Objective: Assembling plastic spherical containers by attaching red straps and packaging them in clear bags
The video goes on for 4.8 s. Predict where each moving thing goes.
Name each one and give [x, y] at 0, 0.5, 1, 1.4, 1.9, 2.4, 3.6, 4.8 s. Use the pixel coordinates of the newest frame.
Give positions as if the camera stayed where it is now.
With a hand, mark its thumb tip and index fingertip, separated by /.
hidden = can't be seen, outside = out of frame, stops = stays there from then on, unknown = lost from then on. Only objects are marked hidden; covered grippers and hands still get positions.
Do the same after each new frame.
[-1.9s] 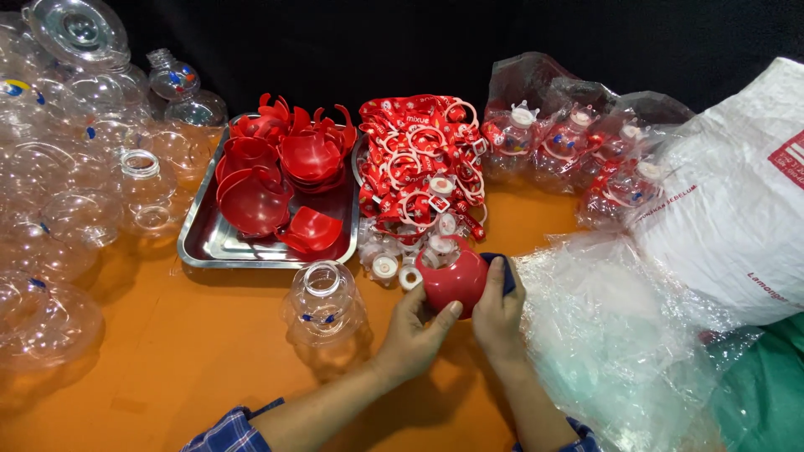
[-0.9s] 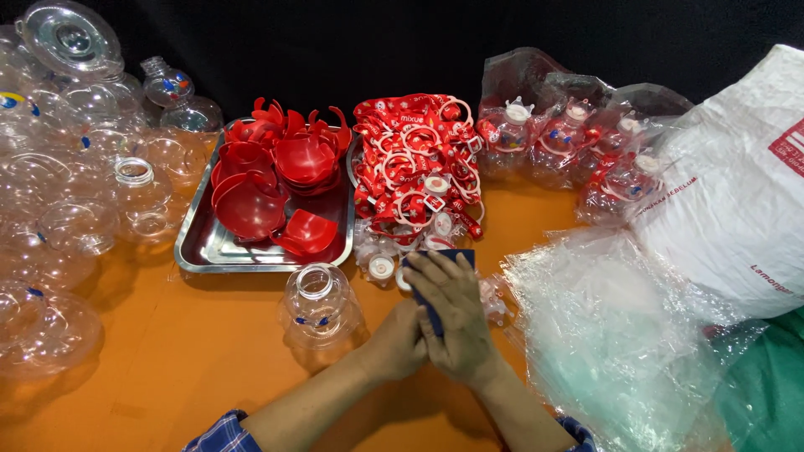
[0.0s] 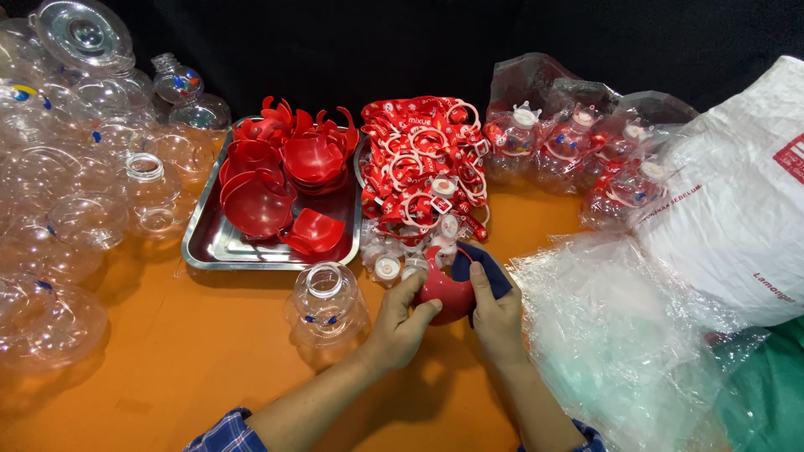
red curved plastic shell: [447, 291] [440, 284] [417, 294] [415, 291] [417, 305] [426, 305] [411, 293] [432, 277]
dark blue cloth: [482, 272] [474, 287] [426, 318] [417, 320] [423, 312] [450, 280] [419, 306] [484, 286]
left hand: [437, 300]/[439, 302] [422, 282]/[417, 249] [399, 274]/[417, 273] [400, 271]/[423, 277] [403, 278]/[431, 274] [402, 273]/[426, 260] [396, 268]/[421, 275] [409, 261]/[423, 263]
right hand: [475, 265]/[465, 252] [484, 282]/[480, 271] [417, 314]/[411, 297] [408, 317]/[404, 301] [418, 306]/[410, 295] [453, 281]/[450, 264] [412, 321]/[416, 274] [454, 279]/[447, 266]

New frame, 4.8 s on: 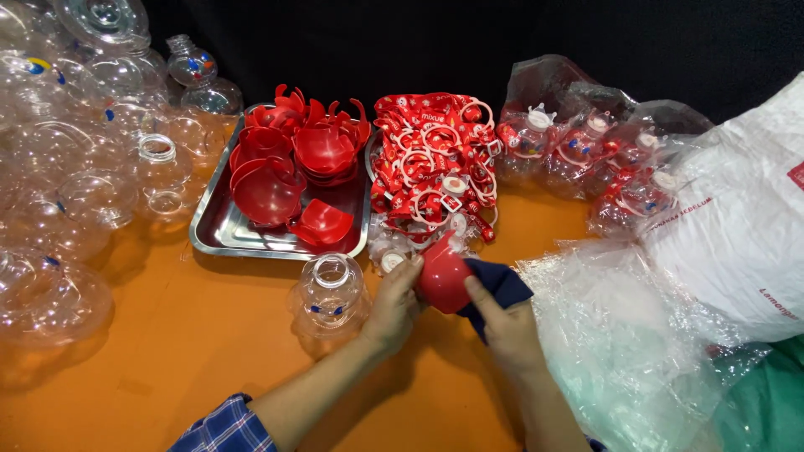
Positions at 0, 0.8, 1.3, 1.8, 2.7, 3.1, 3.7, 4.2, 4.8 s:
red curved plastic shell: [445, 276] [441, 260] [438, 250] [422, 255] hidden hidden [428, 286] [433, 285] [441, 284]
dark blue cloth: [498, 289] [427, 289] [423, 293] [437, 296] [433, 288] [436, 284] [449, 283] [454, 279] [471, 272]
left hand: [422, 259]/[435, 261] [414, 260]/[430, 262] [403, 260]/[436, 250] [398, 263]/[450, 270] [392, 258]/[434, 269] [406, 268]/[442, 269] [444, 317]/[456, 296] [450, 327]/[446, 333] [431, 293]/[448, 277]
right hand: [468, 280]/[460, 266] [418, 295]/[424, 250] [413, 294]/[410, 252] [424, 283]/[422, 250] [411, 294]/[404, 260] [416, 294]/[409, 258] [455, 288]/[426, 257] [455, 291]/[430, 259] [472, 280]/[450, 244]

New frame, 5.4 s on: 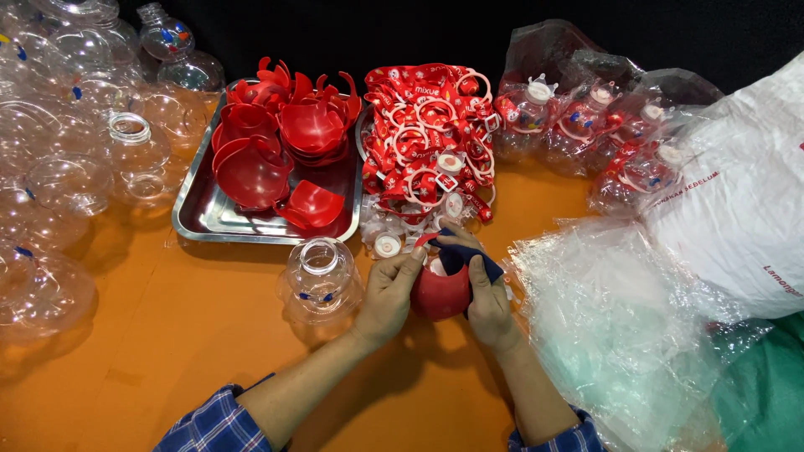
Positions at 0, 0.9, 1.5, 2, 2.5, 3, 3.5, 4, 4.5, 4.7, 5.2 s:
red curved plastic shell: [441, 288] [428, 288] [427, 278] [425, 272] [407, 271] [413, 271] [410, 261] [414, 265] [418, 278] [418, 296] [433, 298]
dark blue cloth: [467, 260] [457, 267] [443, 266] [427, 289] [412, 280] [434, 275] [408, 283] [409, 295] [420, 293] [432, 266] [451, 261]
left hand: [425, 241]/[434, 279] [436, 245]/[428, 253] [405, 246]/[413, 255] [408, 260]/[415, 258] [394, 245]/[423, 251] [406, 250]/[432, 243] [395, 245]/[423, 252] [398, 241]/[419, 246] [414, 249]/[422, 259] [414, 242]/[430, 259] [422, 247]/[441, 260]
right hand: [476, 255]/[437, 241] [465, 268]/[443, 264] [444, 287]/[434, 260] [433, 301]/[425, 273] [415, 305]/[408, 285] [458, 280]/[447, 260] [422, 315]/[409, 298] [416, 310]/[398, 296] [423, 305]/[426, 290] [429, 271]/[440, 262] [454, 260]/[463, 261]

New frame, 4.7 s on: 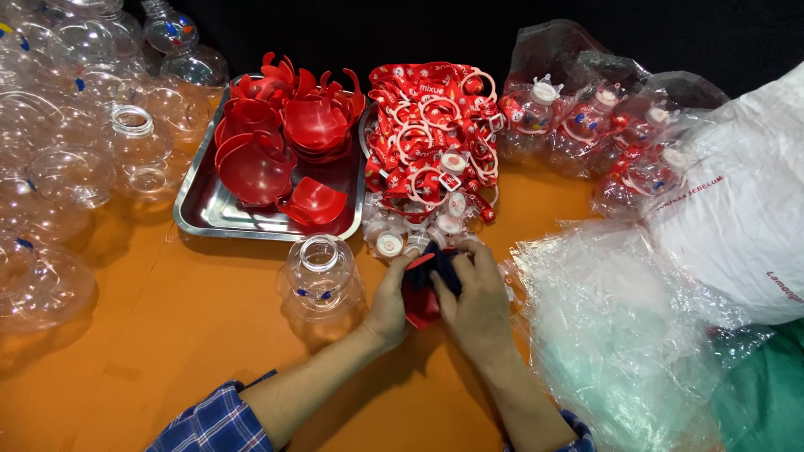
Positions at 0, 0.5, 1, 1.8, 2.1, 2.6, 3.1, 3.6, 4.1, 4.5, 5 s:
red curved plastic shell: [421, 298] [435, 300] [422, 281] [424, 282] [429, 294] [422, 284] [425, 273] [422, 294] [427, 277] [424, 289] [423, 274]
dark blue cloth: [436, 267] [455, 263] [421, 291] [426, 287] [445, 259] [425, 294] [420, 300] [430, 285] [420, 312] [428, 296] [424, 311]
left hand: [418, 242]/[434, 260] [426, 248]/[445, 262] [409, 247]/[436, 246] [415, 250]/[437, 275] [413, 239]/[437, 251] [423, 250]/[445, 264] [413, 253]/[428, 264] [417, 254]/[426, 271] [418, 255]/[432, 273] [425, 261]/[440, 269] [417, 257]/[423, 270]
right hand: [433, 273]/[444, 263] [458, 262]/[467, 263] [423, 304]/[426, 295] [432, 300]/[428, 291] [452, 260]/[456, 259] [423, 312]/[423, 294] [416, 311]/[418, 318] [440, 297]/[438, 276] [415, 317]/[408, 314] [440, 310]/[443, 283] [425, 325]/[405, 307]

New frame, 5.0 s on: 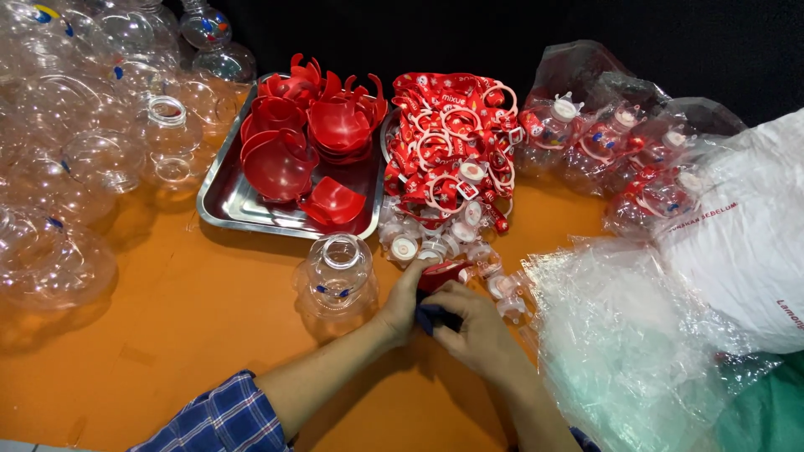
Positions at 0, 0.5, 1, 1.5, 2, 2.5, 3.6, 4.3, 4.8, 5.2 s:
red curved plastic shell: [436, 280] [440, 300] [433, 305] [439, 308] [431, 303] [435, 283] [427, 313] [432, 272] [432, 321] [433, 276]
dark blue cloth: [437, 316] [465, 264] [442, 283] [448, 286] [440, 286] [435, 321] [436, 277] [424, 284] [440, 286] [430, 299]
left hand: [430, 262]/[436, 276] [438, 254]/[450, 264] [431, 255]/[450, 262] [443, 262]/[452, 280] [437, 251]/[449, 266] [437, 252]/[444, 272] [417, 266]/[431, 274] [417, 256]/[429, 260] [423, 259]/[430, 277] [428, 257]/[435, 270]
right hand: [437, 330]/[418, 311] [466, 267]/[471, 263] [450, 297]/[446, 280] [453, 278]/[455, 270] [447, 297]/[443, 278] [431, 338]/[418, 320] [450, 266]/[447, 260] [422, 292]/[414, 288] [444, 278]/[450, 270] [439, 317]/[426, 299]

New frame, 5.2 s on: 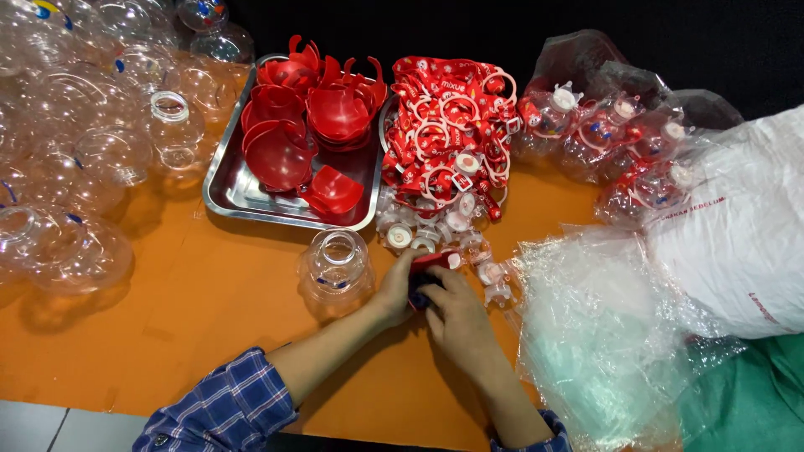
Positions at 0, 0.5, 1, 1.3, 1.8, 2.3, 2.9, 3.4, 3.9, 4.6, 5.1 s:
red curved plastic shell: [426, 267] [428, 276] [429, 279] [431, 276] [426, 283] [418, 296] [426, 278] [436, 274] [454, 267] [454, 282] hidden
dark blue cloth: [421, 291] [450, 302] [420, 300] [422, 297] [446, 245] [420, 273] [422, 280] [460, 290] [468, 280] [474, 266] [454, 271]
left hand: [421, 250]/[427, 262] [424, 251]/[432, 261] [433, 247]/[438, 263] [427, 250]/[431, 264] [422, 245]/[434, 255] [423, 239]/[432, 255] [425, 247]/[437, 257] [423, 246]/[445, 264] [446, 263]/[460, 267] [445, 274]/[445, 288] [453, 325]/[451, 328]
right hand: [429, 308]/[417, 292] [438, 330]/[425, 286] [432, 326]/[418, 299] [415, 301]/[410, 289] [453, 259]/[452, 251] [412, 264]/[414, 257] [427, 295]/[425, 281] [435, 302]/[439, 280] [472, 308]/[473, 276] [478, 284]/[479, 250] [460, 286]/[453, 254]

